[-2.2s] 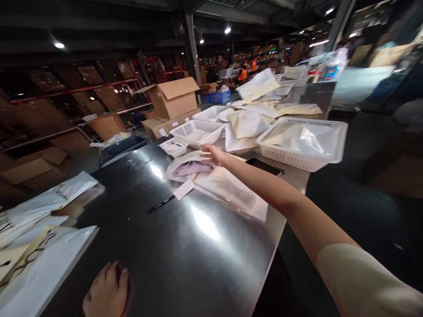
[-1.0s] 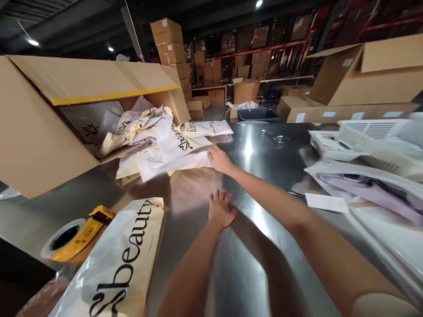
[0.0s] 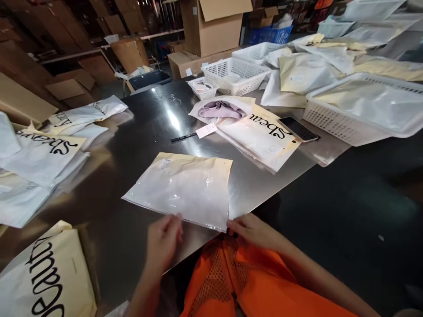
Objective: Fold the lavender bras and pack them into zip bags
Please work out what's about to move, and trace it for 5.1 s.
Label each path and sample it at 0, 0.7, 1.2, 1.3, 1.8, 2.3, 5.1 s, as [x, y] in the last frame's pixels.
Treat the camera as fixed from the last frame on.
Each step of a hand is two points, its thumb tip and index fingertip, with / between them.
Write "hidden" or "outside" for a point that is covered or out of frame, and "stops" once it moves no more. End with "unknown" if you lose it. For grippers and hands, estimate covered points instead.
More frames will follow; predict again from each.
white and cream zip bag with small label: [185, 189] [212, 190] [227, 182] [226, 182] [239, 184] [241, 182] [210, 193]
left hand: [180, 211]/[177, 232] [139, 243]/[139, 261] [223, 206]/[219, 212] [236, 209]/[227, 212] [206, 169]/[198, 185] [203, 175]/[198, 184] [177, 192]/[171, 185]

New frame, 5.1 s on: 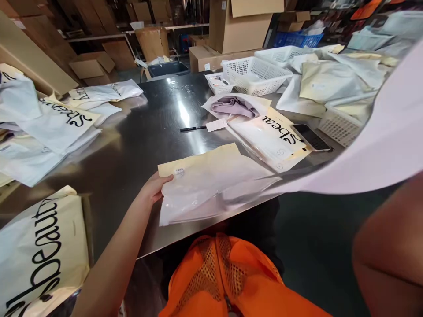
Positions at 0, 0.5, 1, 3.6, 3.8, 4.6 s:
left hand: [180, 177]/[175, 171] [178, 183]/[170, 172] [146, 216]/[144, 223] unknown

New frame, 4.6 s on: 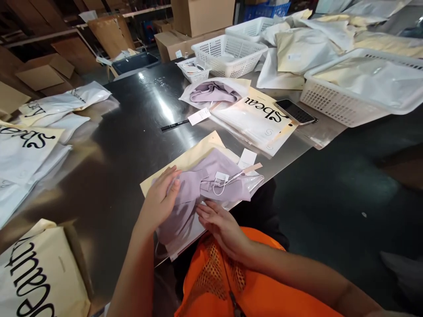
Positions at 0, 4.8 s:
white and cream zip bag with small label: [195, 180] [207, 167]
left hand: [179, 180]/[182, 173] [186, 209]/[186, 186]
right hand: [204, 215]/[204, 200] [237, 181]/[240, 186]

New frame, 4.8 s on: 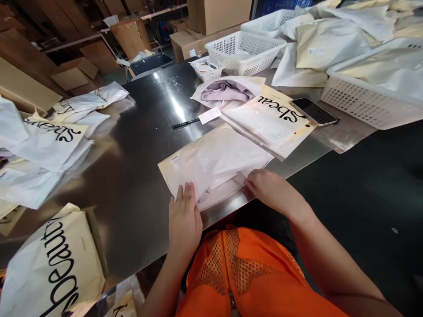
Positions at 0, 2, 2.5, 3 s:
white and cream zip bag with small label: [215, 166] [218, 172] outside hidden
right hand: [244, 181]/[247, 187] [239, 155]/[228, 164] outside [219, 183]/[211, 175]

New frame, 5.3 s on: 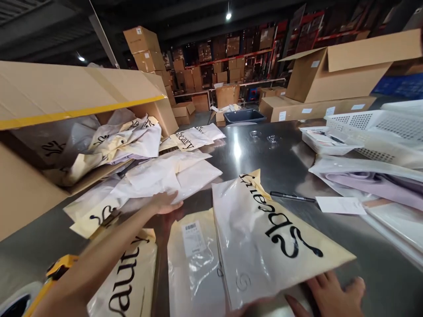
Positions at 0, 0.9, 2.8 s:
white and cream Sbeauty zip bag: [268, 242] [375, 234] outside
zip bag with handwritten number: [195, 260] [215, 246] outside
white zip bag: [169, 176] [158, 200] [158, 200]
left hand: [182, 201]/[177, 191] [248, 315]/[205, 245] unknown

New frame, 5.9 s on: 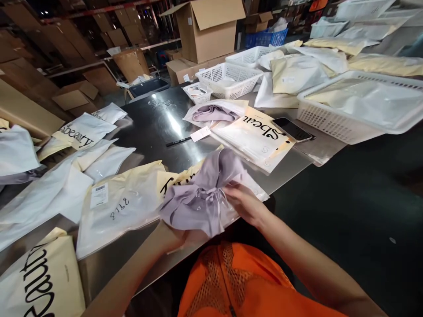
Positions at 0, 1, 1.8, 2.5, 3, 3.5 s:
lavender bra with hang tags: [202, 194] [200, 201] [193, 203] stops
clear plastic bra insert: hidden [257, 167] [209, 173] [200, 194] [195, 193] [195, 211]
left hand: [193, 215]/[193, 208] [163, 195]/[164, 191] [175, 185]/[174, 187] [163, 202]/[163, 203] [156, 206]/[155, 202] [135, 236]/[145, 237]
right hand: [223, 187]/[221, 180] [249, 150]/[251, 152] [243, 154]/[234, 150] [234, 177]/[232, 180] [225, 173]/[220, 178] [228, 193]/[231, 205]

